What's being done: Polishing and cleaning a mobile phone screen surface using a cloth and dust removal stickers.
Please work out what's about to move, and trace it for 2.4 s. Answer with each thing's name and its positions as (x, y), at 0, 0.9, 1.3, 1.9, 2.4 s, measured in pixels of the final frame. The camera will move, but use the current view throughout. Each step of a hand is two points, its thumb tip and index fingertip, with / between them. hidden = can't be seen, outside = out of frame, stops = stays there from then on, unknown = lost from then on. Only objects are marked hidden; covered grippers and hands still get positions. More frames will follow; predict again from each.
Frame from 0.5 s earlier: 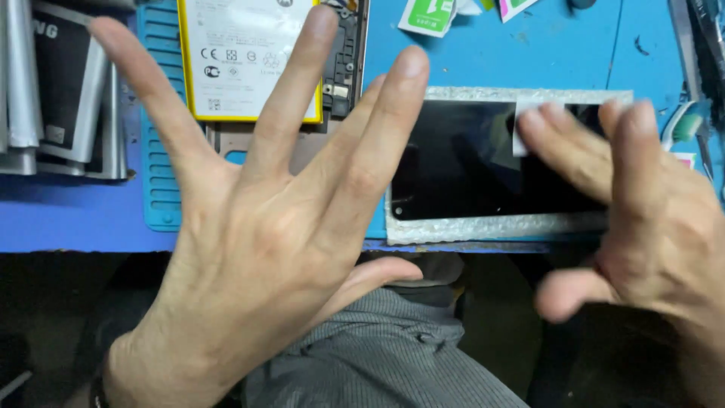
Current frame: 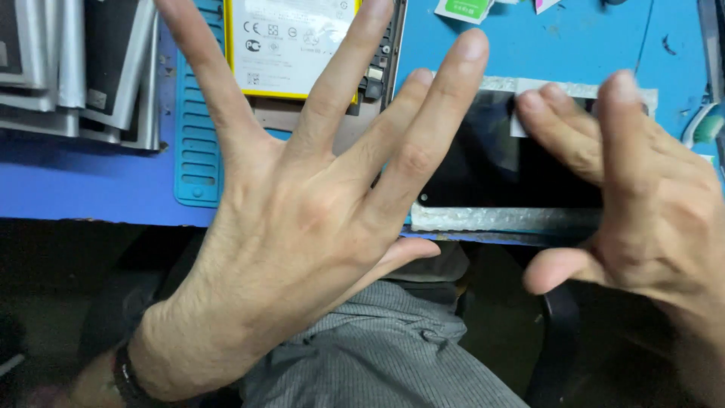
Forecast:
small white cleaning cloth: (526, 110) (445, 163) (417, 196) (435, 137) (607, 121)
left hand: (427, 238)/(426, 51) (422, 247)/(426, 53) (425, 251)/(444, 50) (414, 245)/(430, 31) (414, 251)/(433, 22)
right hand: (527, 322)/(594, 131) (469, 339)/(469, 155) (463, 354)/(458, 158) (459, 332)/(472, 129) (550, 281)/(662, 107)

